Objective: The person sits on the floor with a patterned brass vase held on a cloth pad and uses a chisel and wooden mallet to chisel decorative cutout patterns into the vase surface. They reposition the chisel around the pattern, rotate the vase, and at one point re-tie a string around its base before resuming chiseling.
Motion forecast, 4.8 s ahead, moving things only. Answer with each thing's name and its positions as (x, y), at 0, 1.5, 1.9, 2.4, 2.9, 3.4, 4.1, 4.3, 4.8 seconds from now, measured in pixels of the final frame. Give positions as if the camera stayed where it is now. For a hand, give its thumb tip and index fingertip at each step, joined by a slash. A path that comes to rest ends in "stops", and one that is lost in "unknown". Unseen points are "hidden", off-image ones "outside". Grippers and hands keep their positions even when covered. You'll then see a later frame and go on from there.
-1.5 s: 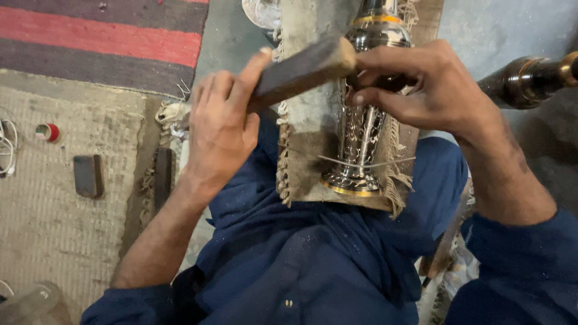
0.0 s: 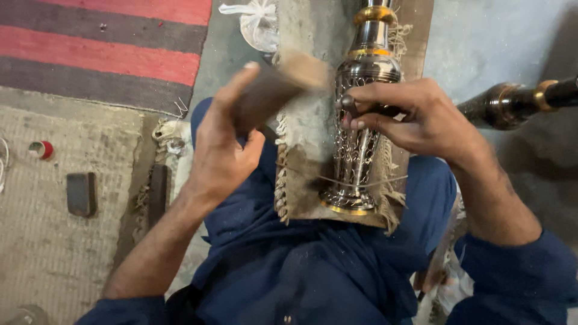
wooden mallet: (264, 97) (223, 117) (249, 113) (262, 125) (262, 125) (263, 132) (285, 118) (278, 103) (260, 89)
dark metal chisel: (348, 106) (324, 107) (418, 91) (427, 98) (445, 122) (363, 130) (354, 132) stops
left hand: (252, 130)/(264, 77) (248, 134)/(236, 90) (254, 139)/(255, 109) (304, 141)/(309, 122) (381, 226)/(387, 219) (290, 155)/(281, 128) (252, 144)/(275, 93) (248, 141)/(273, 94) (251, 130)/(251, 71)
right hand: (362, 121)/(346, 96) (345, 123)/(325, 97) (400, 96)/(404, 93) (425, 98)/(429, 97) (435, 130)/(446, 106) (363, 143)/(364, 114) (353, 147)/(353, 117) (352, 149)/(352, 119) (347, 142)/(354, 114)

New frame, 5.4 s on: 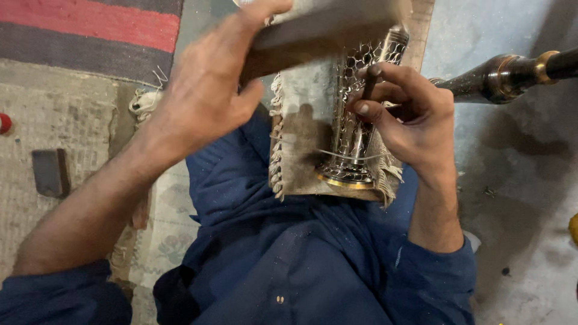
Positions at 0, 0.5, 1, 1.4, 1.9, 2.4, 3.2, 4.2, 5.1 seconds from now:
wooden mallet: (284, 47) (285, 60) (289, 42) (285, 51) (249, 68) (254, 84) (254, 84) outside outside
dark metal chisel: (368, 88) (371, 92) (372, 90) (372, 92) (451, 85) (463, 102) (399, 73) (370, 76) (367, 77)
left hand: (253, 73)/(278, 11) (252, 63)/outside (243, 63)/(296, 14) (249, 69)/(287, 14) (245, 100)/(246, 48) (337, 124)/(350, 115) (284, 117)/(288, 94) (234, 36)/outside (237, 21)/outside
right hand: (363, 103)/(374, 73) (365, 103)/(373, 75) (368, 105)/(377, 71) (367, 106)/(372, 73) (440, 84)/(463, 69) (458, 104)/(479, 86) (385, 77)/(406, 51) (358, 82)/(381, 60) (356, 81)/(377, 61)

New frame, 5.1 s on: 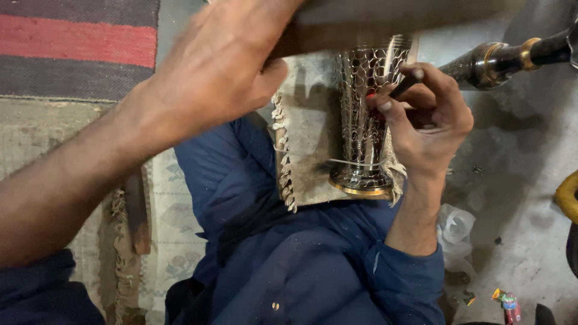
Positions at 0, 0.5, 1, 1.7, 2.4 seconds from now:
wooden mallet: (334, 27) (316, 25) (333, 8) (300, 21) (293, 41)
dark metal chisel: (397, 90) (402, 88) (407, 86) (398, 77) (437, 87)
left hand: (272, 49)/outside (274, 34)/outside (284, 22)/outside (268, 45)/(299, 2) (296, 71)/outside
right hand: (385, 95)/(408, 75) (394, 94)/(412, 70) (398, 91)/(416, 65) (391, 85)/(397, 59) (417, 91)/(447, 62)

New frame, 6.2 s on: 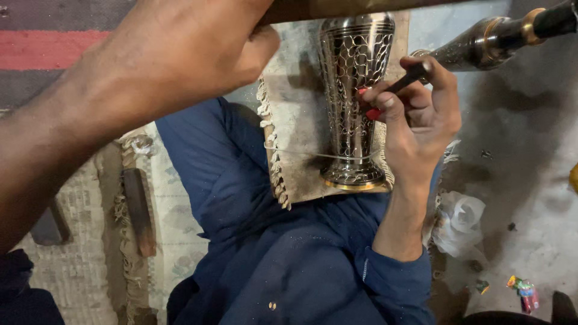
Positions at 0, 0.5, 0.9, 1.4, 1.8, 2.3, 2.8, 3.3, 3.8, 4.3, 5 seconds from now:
wooden mallet: (312, 8) outside (273, 64) (240, 110) (247, 125) (247, 125) (247, 125) (260, 129) (287, 120) (284, 105) (270, 104)
dark metal chisel: (397, 86) (397, 86) (411, 82) (465, 167) (473, 163) (483, 159) (494, 155) (453, 84) (425, 108) (412, 105) (396, 94)
patterned metal vase with gold bands: (357, 52) (357, 52) (357, 52) (357, 52) (357, 52) (362, 40) (385, 38) (439, 126) stops
left hand: (258, 40)/(258, 11) (271, 12)/outside unknown
right hand: (383, 88)/(409, 67) (380, 89)/(408, 70) (399, 86)/(423, 70) (473, 156)/(458, 163) (379, 217)/(372, 229) (370, 200)/(364, 209) (511, 135)/(488, 149) (454, 100)/(438, 84) (434, 124)/(420, 100) (414, 120)/(403, 91) (397, 110)/(390, 78)

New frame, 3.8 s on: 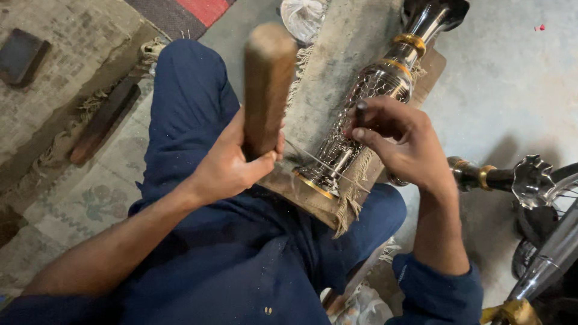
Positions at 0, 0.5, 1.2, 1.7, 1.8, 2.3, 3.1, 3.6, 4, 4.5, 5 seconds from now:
wooden mallet: (266, 104) (271, 98) (262, 88) (269, 82) (273, 74) (268, 77) (264, 74) (263, 57) (261, 53) (242, 52) (254, 68)
dark metal chisel: (358, 117) (352, 116) (347, 107) (335, 109) (335, 105) (333, 105) (331, 103) (330, 103) (329, 104) (350, 96) (325, 96)
left hand: (276, 158)/(280, 117) (254, 136)/(260, 93) (245, 110)/(273, 68) (245, 98)/(271, 58) (247, 97)/(270, 54) (247, 84)/(270, 46) (248, 85)/(269, 43) (252, 83)/(273, 41) (246, 75)/(273, 35) (266, 80)/(260, 38) (251, 95)/(250, 64)
right hand: (358, 135)/(357, 108) (348, 130)/(351, 101) (342, 120)/(348, 92) (329, 121)/(337, 95) (329, 121)/(337, 94) (329, 117)/(334, 90) (329, 117)/(336, 88) (328, 117)/(335, 89) (327, 116)/(329, 92) (345, 108)/(351, 87) (322, 110)/(327, 80)

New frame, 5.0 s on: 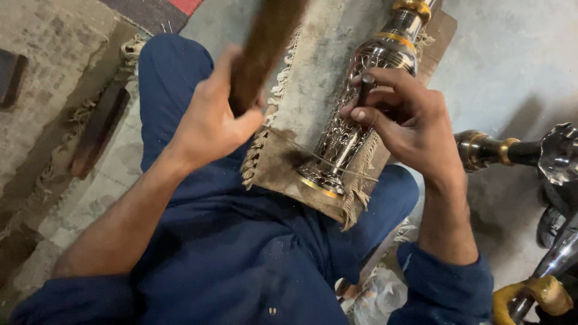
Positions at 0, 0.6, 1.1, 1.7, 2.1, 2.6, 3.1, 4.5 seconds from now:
wooden mallet: (257, 59) (268, 69) (283, 79) (271, 76) (269, 75) (267, 60) (278, 84) (230, 99)
dark metal chisel: (363, 95) (361, 96) (359, 98) (356, 100) (356, 101) (353, 102) (358, 108) (418, 172)
left hand: (261, 104)/(255, 62) (252, 107)/(253, 46) (253, 103)/(275, 45) (241, 93)/(267, 38) (240, 84)/(274, 34) (247, 87)/(265, 26) (249, 99)/(276, 42) (293, 177)/(324, 155)
right hand: (359, 113)/(365, 72) (358, 116)/(365, 76) (356, 120)/(366, 80) (355, 118)/(359, 78) (356, 120)/(357, 84) (353, 119)/(353, 83) (359, 124)/(356, 91) (413, 170)/(435, 171)

